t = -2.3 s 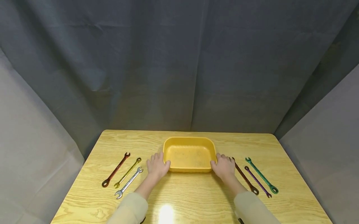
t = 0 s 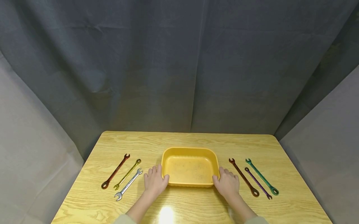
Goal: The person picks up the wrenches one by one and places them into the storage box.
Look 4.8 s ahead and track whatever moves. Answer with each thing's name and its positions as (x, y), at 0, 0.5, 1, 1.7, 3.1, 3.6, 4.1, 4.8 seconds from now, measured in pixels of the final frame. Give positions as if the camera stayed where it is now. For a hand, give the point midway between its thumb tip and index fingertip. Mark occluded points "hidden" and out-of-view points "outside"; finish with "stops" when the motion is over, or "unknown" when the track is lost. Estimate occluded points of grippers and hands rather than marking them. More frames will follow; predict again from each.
left hand: (170, 169) (169, 172) (169, 173) (170, 173) (170, 173) (168, 171) (160, 169) (150, 173)

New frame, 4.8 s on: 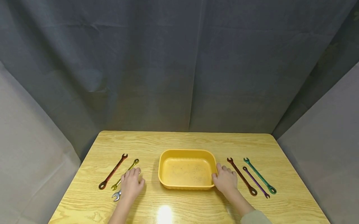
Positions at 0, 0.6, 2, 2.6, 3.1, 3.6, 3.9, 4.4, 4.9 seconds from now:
silver open-ended wrench: (127, 184) (127, 184) (127, 184) (127, 185) (126, 185) (126, 185) (127, 185) (129, 182) (133, 179)
left hand: (148, 173) (143, 174) (140, 175) (140, 177) (141, 178) (141, 177) (142, 177) (146, 173) (150, 171)

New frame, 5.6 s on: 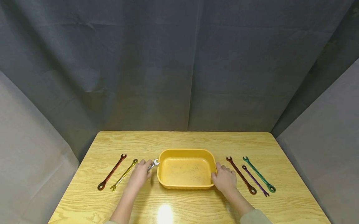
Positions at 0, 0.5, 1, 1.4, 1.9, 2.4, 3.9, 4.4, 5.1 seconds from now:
silver open-ended wrench: (142, 174) (151, 171) (162, 170) (170, 170) (177, 170) (181, 172) (184, 179) (185, 181) (185, 182)
left hand: (158, 167) (167, 166) (177, 168) (184, 168) (190, 169) (194, 172) (196, 180) stops

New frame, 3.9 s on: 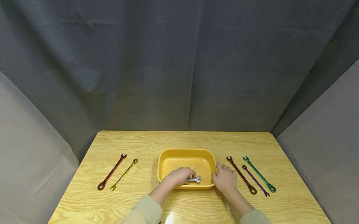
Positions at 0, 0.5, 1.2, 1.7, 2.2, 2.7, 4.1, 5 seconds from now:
left hand: (196, 180) (196, 181) (196, 180) (196, 180) (196, 180) (195, 173) (179, 164) (165, 159)

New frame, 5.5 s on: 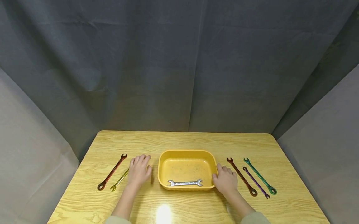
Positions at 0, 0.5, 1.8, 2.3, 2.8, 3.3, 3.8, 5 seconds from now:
left hand: (156, 160) (150, 161) (139, 165) stops

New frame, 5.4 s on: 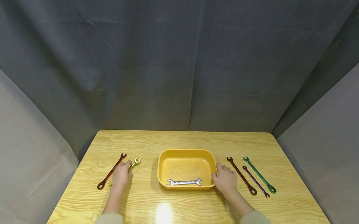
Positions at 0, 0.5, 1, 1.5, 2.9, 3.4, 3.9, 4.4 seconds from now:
gold combination wrench: (124, 174) (126, 170) (131, 167) (137, 164) (159, 162) (165, 163) (170, 164) (174, 165)
left hand: (139, 165) (142, 162) (145, 160) (151, 158) (171, 158) (178, 159) (183, 161) (187, 163)

